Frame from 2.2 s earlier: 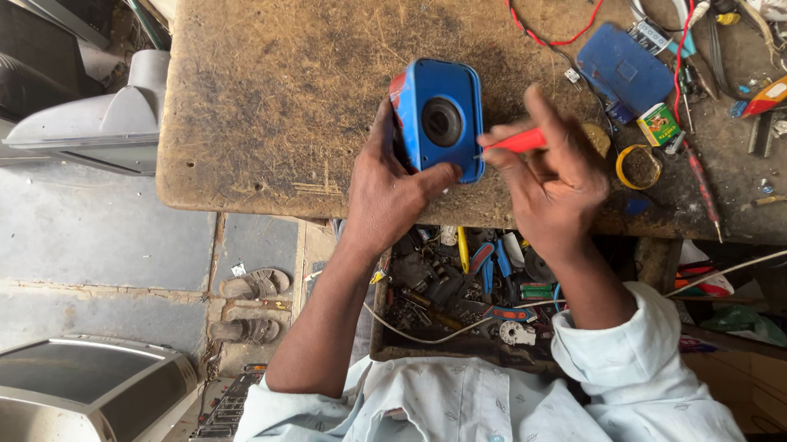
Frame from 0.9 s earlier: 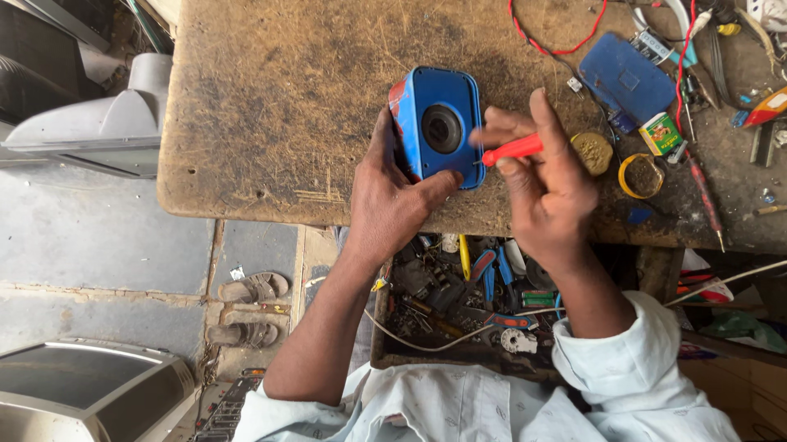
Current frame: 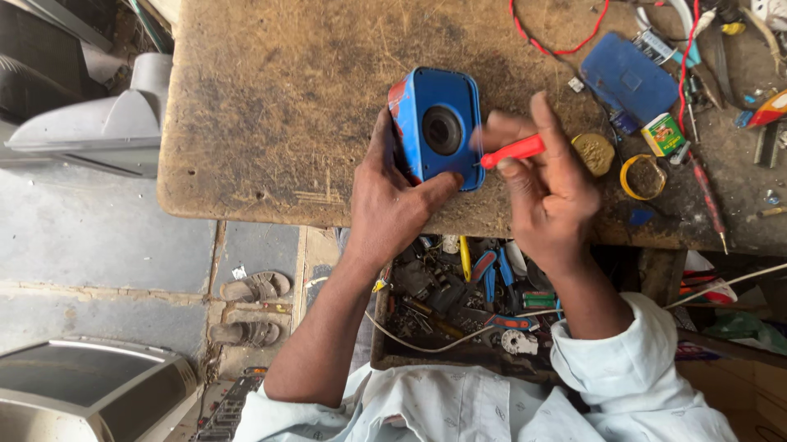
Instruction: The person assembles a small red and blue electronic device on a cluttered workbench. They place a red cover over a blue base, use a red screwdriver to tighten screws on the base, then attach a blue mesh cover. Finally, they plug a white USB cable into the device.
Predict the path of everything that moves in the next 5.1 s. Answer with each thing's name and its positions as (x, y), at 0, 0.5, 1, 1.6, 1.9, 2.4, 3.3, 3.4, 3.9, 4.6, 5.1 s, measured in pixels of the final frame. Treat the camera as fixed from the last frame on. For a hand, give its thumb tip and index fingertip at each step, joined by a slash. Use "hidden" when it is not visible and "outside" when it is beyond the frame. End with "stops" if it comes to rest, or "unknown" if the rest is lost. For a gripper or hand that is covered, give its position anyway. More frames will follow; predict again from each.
red and blue speaker: (438, 128) (437, 127) (439, 124) (438, 125) (437, 124) (430, 129) (560, 169) (613, 187) outside outside outside
small red screwdriver: (513, 152) (513, 154) (516, 152) (513, 154) (510, 154) (625, 121) outside outside outside outside outside
left hand: (454, 175)/(397, 102) (454, 175)/(391, 105) (452, 174)/(391, 105) (453, 172)/(398, 104) (452, 173)/(398, 106) (440, 177)/(402, 97) (517, 244)/(521, 118) (551, 258)/(572, 115) (701, 326)/outside (734, 352)/outside (727, 347)/outside
right hand: (505, 164)/(542, 107) (490, 157)/(530, 106) (496, 158)/(532, 111) (499, 161)/(526, 115) (496, 160)/(523, 118) (610, 136)/(654, 83) (540, 128)/(538, 115) (573, 113)/(581, 102) outside outside outside

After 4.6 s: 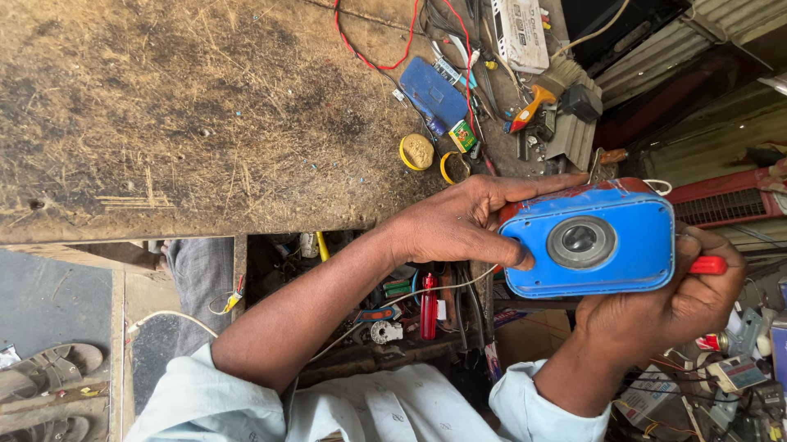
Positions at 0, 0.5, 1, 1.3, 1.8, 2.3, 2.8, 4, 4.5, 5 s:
red and blue speaker: (587, 239) (580, 237) (578, 239) (553, 238) (457, 218) (340, 210) (321, 219) stops
small red screwdriver: (705, 265) (694, 260) (690, 262) (691, 263) (609, 255) (441, 184) (380, 167) (396, 152) (378, 156) (371, 156)
left hand: (524, 269)/(580, 178) (520, 266)/(572, 175) (518, 265)/(569, 182) (498, 265)/(546, 181) (414, 260)/(442, 172) (338, 251)/(295, 184) (325, 259)/(274, 197) (326, 260)/(278, 203) stops
right hand: (681, 236)/(672, 243) (669, 225)/(664, 235) (668, 235)/(660, 243) (676, 237)/(673, 241) (583, 233)/(585, 238) (421, 185)/(420, 174) (358, 173)/(357, 162) (388, 161)/(408, 123) (371, 165)/(384, 121) (360, 166)/(366, 118)

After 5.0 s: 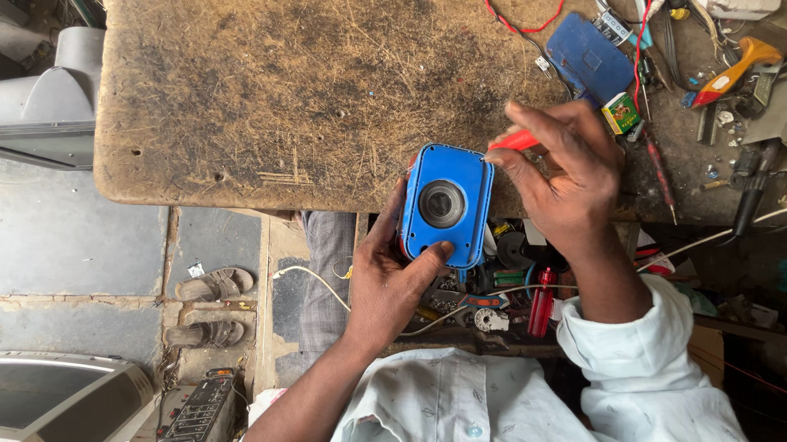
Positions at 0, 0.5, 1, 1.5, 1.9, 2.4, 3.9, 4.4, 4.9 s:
red and blue speaker: (445, 205) (445, 205) (445, 206) (443, 200) (442, 201) (439, 203) (441, 194) (445, 197) (461, 200)
small red screwdriver: (513, 144) (509, 145) (508, 141) (502, 136) (509, 144) (505, 144) (516, 138) (519, 152) (535, 98)
left hand: (447, 248)/(408, 182) (446, 245)/(406, 180) (444, 243)/(405, 182) (441, 242)/(407, 179) (442, 240)/(404, 177) (438, 238)/(404, 176) (435, 232)/(407, 175) (439, 235)/(409, 178) (455, 251)/(414, 180)
right hand: (496, 153)/(515, 101) (482, 149)/(509, 102) (495, 151)/(514, 92) (490, 154)/(511, 98) (480, 151)/(514, 97) (491, 152)/(505, 101) (500, 143)/(516, 91) (499, 157)/(523, 122) (547, 112)/(543, 100)

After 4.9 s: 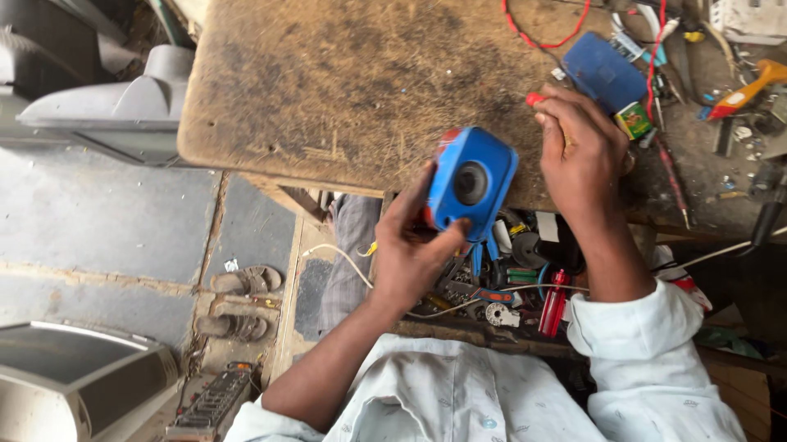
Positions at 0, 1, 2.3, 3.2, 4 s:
red and blue speaker: (471, 183) (474, 160) (464, 238) (457, 179) (479, 136)
small red screwdriver: (536, 101) (507, 82) stops
blue mesh cover: (605, 71) (605, 71) (605, 71) (603, 66) (621, 80)
left hand: (464, 225)/(432, 167) (467, 200)/(403, 143) (395, 195)/(457, 197) (384, 147)/(459, 113) (421, 88)/(487, 89)
right hand: (547, 113)/(542, 101) (504, 207)/(562, 116) (493, 215)/(474, 183) (585, 97)/(612, 47) (626, 124)/(647, 17)

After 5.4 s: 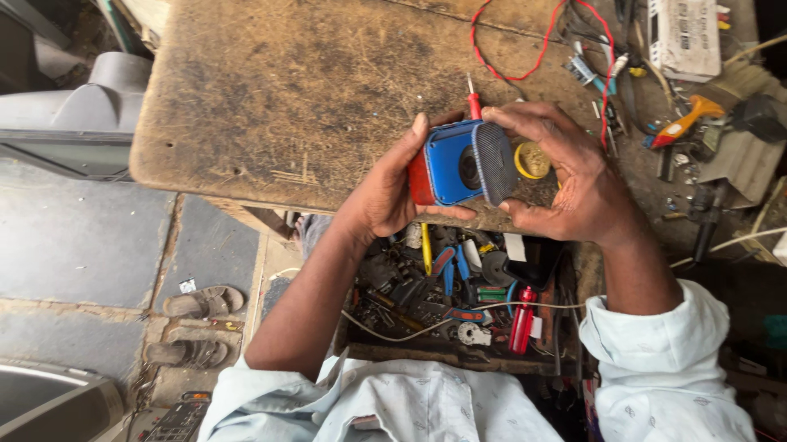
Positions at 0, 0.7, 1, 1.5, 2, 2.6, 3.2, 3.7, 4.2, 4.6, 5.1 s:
red and blue speaker: (448, 163) (448, 167) (446, 171) (446, 171) (447, 167) (450, 165) (452, 171) (456, 169) (459, 159) (460, 152) (466, 155)
blue mesh cover: (496, 163) (474, 165) (470, 171) (467, 170) (470, 166) (468, 158) (466, 152) (475, 161) (492, 170) (479, 158) (508, 168)
left hand: (415, 117)/(462, 115) (423, 119)/(467, 115) (423, 123)/(471, 115) (419, 119)/(472, 126) (412, 114)/(468, 134) (436, 145)/(466, 138) (419, 125)/(472, 144) (432, 148)/(474, 142) (470, 233)/(461, 106) (469, 218)/(468, 123) unknown
right hand: (506, 207)/(497, 116) (479, 207)/(467, 133) (474, 211)/(468, 144) (477, 209)/(470, 139) (478, 206)/(472, 137) (483, 203)/(468, 157) (498, 198)/(484, 167) (503, 202)/(505, 122) (462, 234)/(511, 144) (458, 218)/(500, 144) unknown

